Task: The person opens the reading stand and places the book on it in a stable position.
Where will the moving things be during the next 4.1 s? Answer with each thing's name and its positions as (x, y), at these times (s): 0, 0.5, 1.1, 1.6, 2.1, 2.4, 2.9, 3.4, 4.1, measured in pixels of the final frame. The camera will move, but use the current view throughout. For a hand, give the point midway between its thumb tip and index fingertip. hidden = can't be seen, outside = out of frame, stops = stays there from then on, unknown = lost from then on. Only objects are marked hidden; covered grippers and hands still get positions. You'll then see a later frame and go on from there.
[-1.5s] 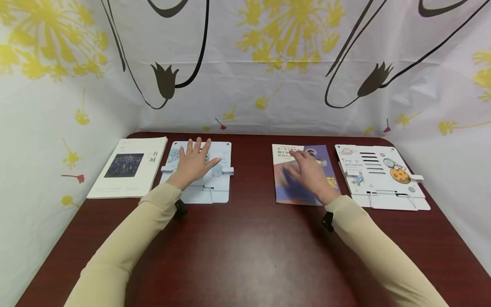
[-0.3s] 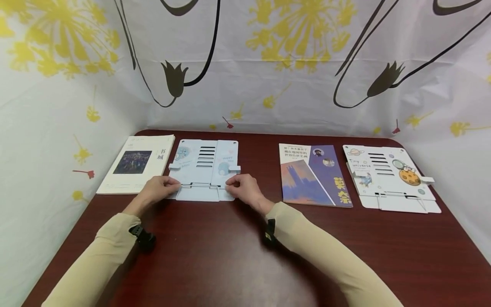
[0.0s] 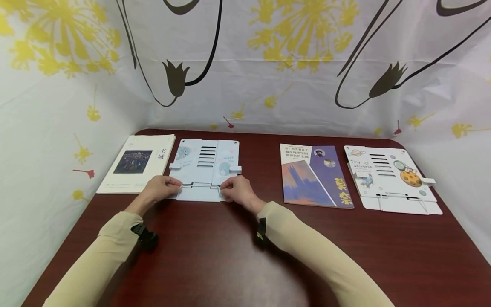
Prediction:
left hand: (185, 188) (185, 189) (185, 189) (185, 189) (183, 190) (182, 191) (181, 193) (181, 195) (173, 155)
right hand: (225, 192) (225, 193) (226, 191) (225, 190) (224, 190) (223, 191) (222, 194) (221, 193) (250, 158)

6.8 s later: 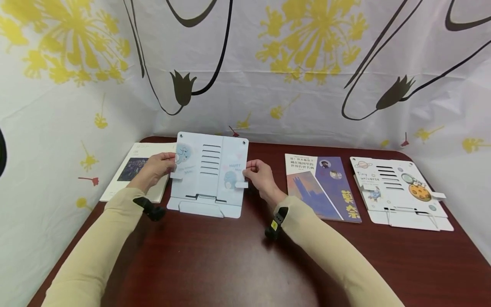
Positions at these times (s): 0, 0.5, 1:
left hand: (180, 161) (176, 137) (217, 132)

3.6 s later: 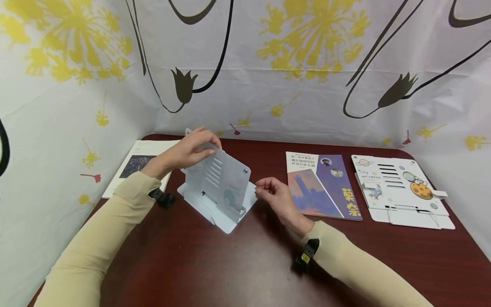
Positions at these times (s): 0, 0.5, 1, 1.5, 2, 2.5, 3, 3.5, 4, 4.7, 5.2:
light blue folding reading stand: (216, 186) (214, 192) (213, 195) (213, 199) (212, 199) (211, 201) (209, 204) (210, 206) (212, 206) stops
left hand: (221, 151) (210, 158) (205, 161) (204, 163) (203, 160) (205, 159) (205, 162) (208, 166) (215, 164) (226, 165) (225, 164)
right hand: (260, 188) (249, 185) (244, 193) (244, 197) (245, 199) (244, 201) (244, 205) (244, 212) (245, 213) (246, 217) (246, 218)

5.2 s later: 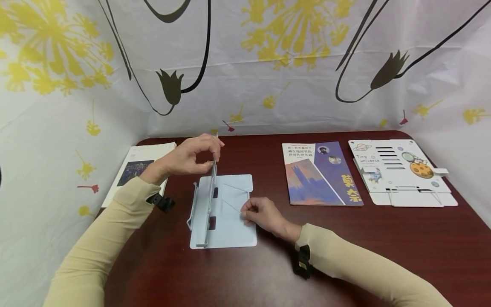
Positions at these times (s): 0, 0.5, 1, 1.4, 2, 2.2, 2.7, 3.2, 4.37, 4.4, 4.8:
light blue folding reading stand: (213, 204) (213, 204) (216, 202) (220, 202) (222, 202) (223, 202) (224, 201) (224, 199) (224, 199) (224, 199) (228, 185)
left hand: (218, 161) (219, 162) (231, 163) (236, 164) (241, 166) (243, 166) (243, 160) (237, 153) (228, 162) (228, 162) (219, 155)
right hand: (246, 215) (246, 216) (245, 215) (247, 213) (248, 214) (249, 215) (255, 211) (248, 230) (225, 235) (226, 234) (248, 211)

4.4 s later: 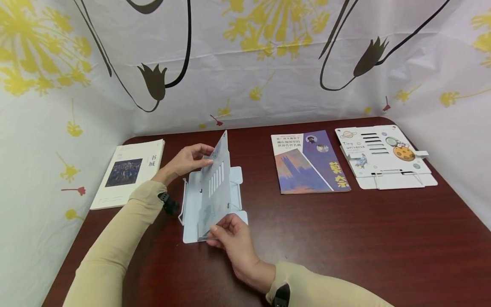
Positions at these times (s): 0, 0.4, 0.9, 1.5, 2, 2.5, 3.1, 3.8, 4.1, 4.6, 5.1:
light blue folding reading stand: (215, 193) (217, 180) (213, 164) (209, 156) (206, 155) (199, 153) stops
white book with dark cover picture: (128, 172) (128, 172) (128, 172) (128, 172) (128, 172) (128, 172) (129, 170) (126, 172) (126, 173) (122, 176) (118, 171)
left hand: (217, 156) (208, 150) (190, 149) (182, 156) (179, 156) (116, 161) (111, 174) (104, 170) (104, 172) (100, 176) (101, 171)
right hand: (217, 227) (239, 203) (253, 167) (253, 147) (254, 139) (189, 170) (157, 189) (157, 191) (158, 191) (154, 190) (153, 185)

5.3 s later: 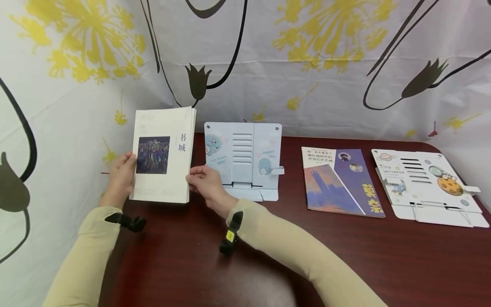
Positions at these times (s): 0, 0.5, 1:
white book with dark cover picture: (162, 155) (199, 129) (232, 112)
left hand: (140, 152) (175, 131) (206, 116)
right hand: (191, 175) (238, 150) (273, 135)

